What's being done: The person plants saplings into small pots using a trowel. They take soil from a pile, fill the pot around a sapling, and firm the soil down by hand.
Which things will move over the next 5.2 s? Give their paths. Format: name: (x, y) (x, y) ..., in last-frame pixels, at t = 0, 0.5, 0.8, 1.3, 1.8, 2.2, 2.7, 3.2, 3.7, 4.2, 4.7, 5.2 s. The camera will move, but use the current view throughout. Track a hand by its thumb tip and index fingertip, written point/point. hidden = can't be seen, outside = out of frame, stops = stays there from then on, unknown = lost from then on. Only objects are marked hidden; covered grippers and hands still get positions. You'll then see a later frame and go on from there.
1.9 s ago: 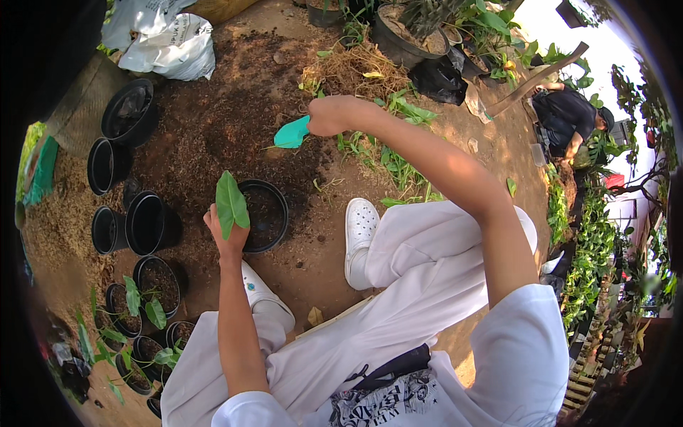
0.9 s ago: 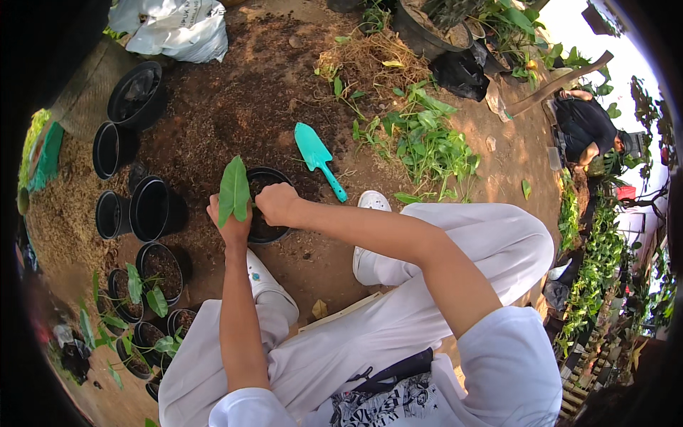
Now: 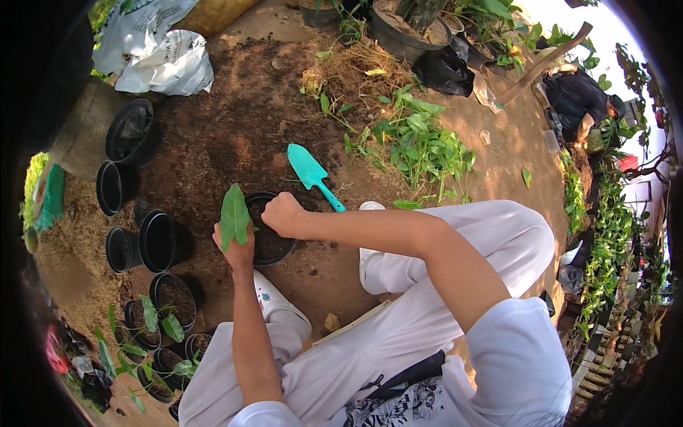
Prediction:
turquoise garden trowel: (313, 174) (313, 174) (313, 174) (312, 173) (311, 147) (285, 183) (262, 186) (280, 174) (295, 193) (281, 248) (277, 250) (275, 243)
sapling with arrow-shaped leaf: (234, 217) (234, 217) (235, 216) (237, 217) (239, 218) (242, 216) (243, 214) (243, 214) (245, 215) (244, 202) (259, 197) (258, 196)
small dark plastic scrap: hidden (281, 228) (222, 104) (224, 86) stops
left hand: (244, 221)/(239, 217) (246, 221)/(239, 218) (246, 219)/(240, 217) (247, 221)/(240, 218) (249, 220)/(246, 223) (252, 222)/(248, 219) (255, 219)/(249, 215) (253, 217)/(248, 214) (253, 217)/(248, 217) (258, 216)/(251, 209) (275, 216)/(269, 206) (264, 223)/(261, 209)
right hand: (280, 222)/(281, 223) (278, 224)/(288, 217) (272, 138)/(285, 149) (322, 202)/(331, 193) (329, 157)/(337, 160) (305, 181)/(314, 180) (274, 188)/(286, 190) (299, 167)/(315, 167) (317, 181)/(334, 177) (303, 227)/(325, 225) (305, 238)/(317, 232) (306, 231)/(315, 224)

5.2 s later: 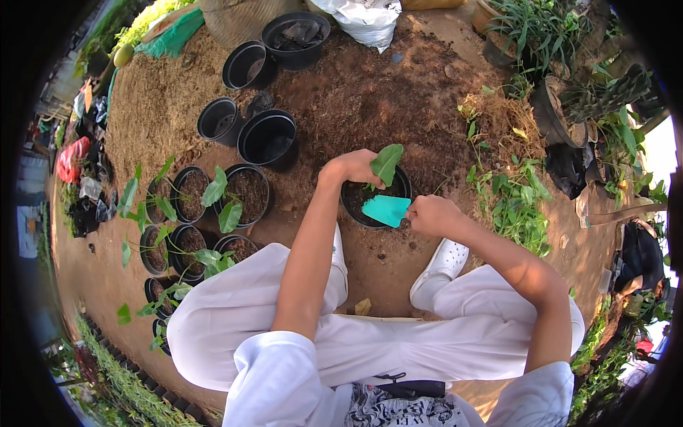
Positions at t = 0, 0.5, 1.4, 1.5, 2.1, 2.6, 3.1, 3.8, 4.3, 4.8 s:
turquoise garden trowel: (391, 210) (407, 190) (398, 199) (400, 203) (408, 201) (403, 186) (397, 183) (403, 190) (404, 198) (402, 206)
sapling with arrow-shaped leaf: (386, 164) (377, 164) (377, 164) (380, 165) (368, 165) (386, 184) (370, 167) (365, 162) stops
left hand: (379, 189)/(380, 176) (373, 185)/(374, 176) (381, 188)/(381, 181) (383, 191)/(384, 182) (371, 194)/(377, 175) (377, 205)/(381, 192) (372, 191)/(374, 185) (377, 187)/(372, 178) stops
right hand: (411, 218)/(419, 218) (425, 202)/(432, 200) (421, 207)/(422, 204) (423, 211)/(425, 209) (428, 206)/(436, 204) (415, 194)/(414, 191) (413, 190)/(416, 190) (422, 209)/(426, 209) (421, 218)/(423, 215) (430, 209)/(431, 205)

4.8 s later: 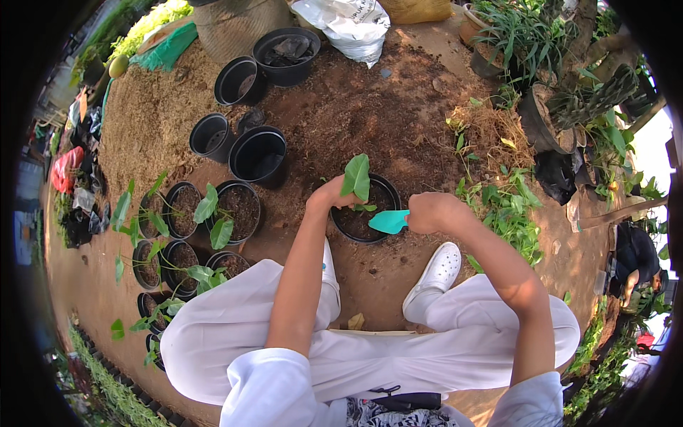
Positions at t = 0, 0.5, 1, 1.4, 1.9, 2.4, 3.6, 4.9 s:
turquoise garden trowel: (393, 221) (390, 218) (382, 220) (378, 226) (373, 224) (395, 212) (376, 222) (393, 225)
right hand: (420, 223)/(421, 219) (411, 221)/(422, 218) (404, 222)/(410, 223) (398, 226)/(407, 227) (394, 230)/(401, 234) (422, 213)/(420, 205) (401, 225)/(401, 223) (409, 229)/(410, 228)

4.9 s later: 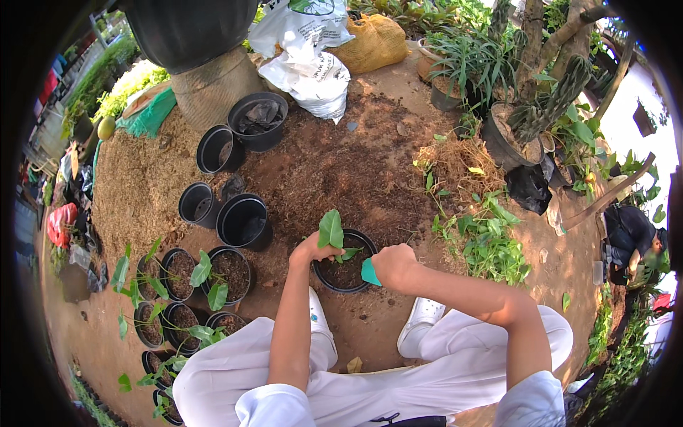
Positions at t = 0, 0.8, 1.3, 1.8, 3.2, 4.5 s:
turquoise garden trowel: (371, 272) (376, 268) (365, 267) (361, 282) stops
left hand: (343, 253)/(337, 249) (341, 252)/(335, 248) (342, 251)/(335, 249) (343, 253)/(338, 247) (322, 264)/(327, 262) (332, 224)/(324, 224)
right hand: (387, 274)/(388, 272) (396, 282)/(399, 277) (379, 296)/(387, 297) (376, 305)/(385, 305) (376, 299)/(377, 292) (386, 290)/(380, 279)

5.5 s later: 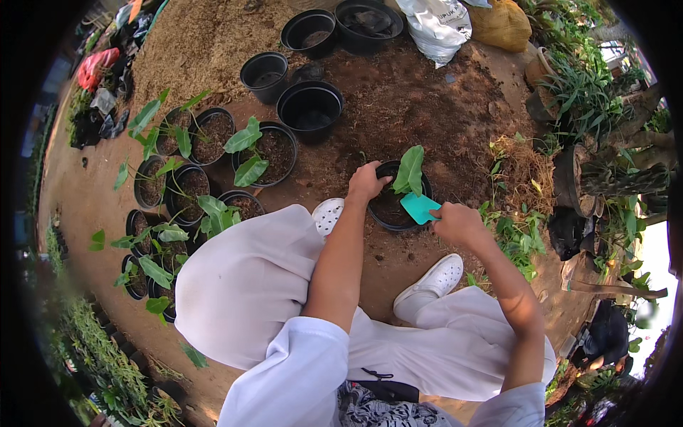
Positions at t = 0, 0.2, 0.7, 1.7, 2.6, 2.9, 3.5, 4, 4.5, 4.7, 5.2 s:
turquoise garden trowel: (422, 209) (419, 214) (414, 219) (399, 215) (470, 213) (478, 197) (461, 207) (452, 207) (466, 254) (466, 254) (454, 213)
left hand: (389, 181)/(381, 167) (389, 182)/(380, 167) (386, 181)/(381, 168) (379, 154)/(373, 164) (376, 157)/(371, 167) (382, 169)/(375, 168) (361, 137)/(344, 123) (399, 138)/(420, 112) (392, 101)/(394, 105) (435, 93)/(464, 124) (332, 147)/(344, 154)
right hand: (440, 224)/(438, 218) (438, 227)/(438, 224) (431, 230)/(433, 226) (412, 237)/(412, 234) (479, 218)/(481, 226) (484, 205)/(486, 210) (450, 215)/(456, 221) (434, 236)/(452, 210) (451, 185)/(470, 164) (424, 145)/(434, 106) (434, 226)/(441, 227)

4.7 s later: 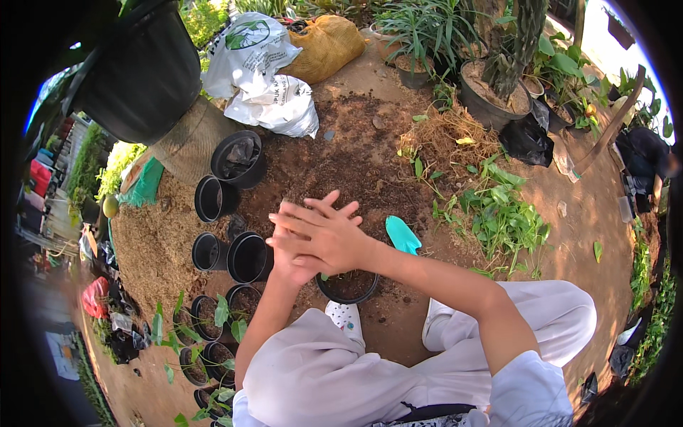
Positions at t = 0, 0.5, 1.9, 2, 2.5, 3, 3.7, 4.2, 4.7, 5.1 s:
turquoise garden trowel: (404, 238) (409, 244) (391, 230) (395, 228) (382, 205) (362, 205) (363, 216) (369, 218) (372, 234) (358, 235)
sapling with arrow-shaped leaf: (324, 276) (324, 276) (324, 276) (324, 276) (324, 276) (324, 276) (324, 276) (326, 274) (341, 283) (341, 284)
left hand: (285, 203)/(329, 196) (285, 273)/(299, 269) (329, 274)/(331, 270) (329, 274)/(331, 270) (331, 276)/(331, 273) (331, 276)/(331, 273) (355, 275)/(328, 253) (368, 290)/(358, 264) (370, 292)/(367, 273) (371, 293)/(367, 274)
right hand: (303, 250)/(285, 219) (414, 258)/(423, 253) (410, 236)/(421, 236) (415, 233)/(426, 232) (396, 212)/(407, 212) (369, 210)/(382, 212) (374, 220)/(388, 222) (382, 222)/(397, 219) (385, 233)/(399, 223) (382, 229)/(387, 219)

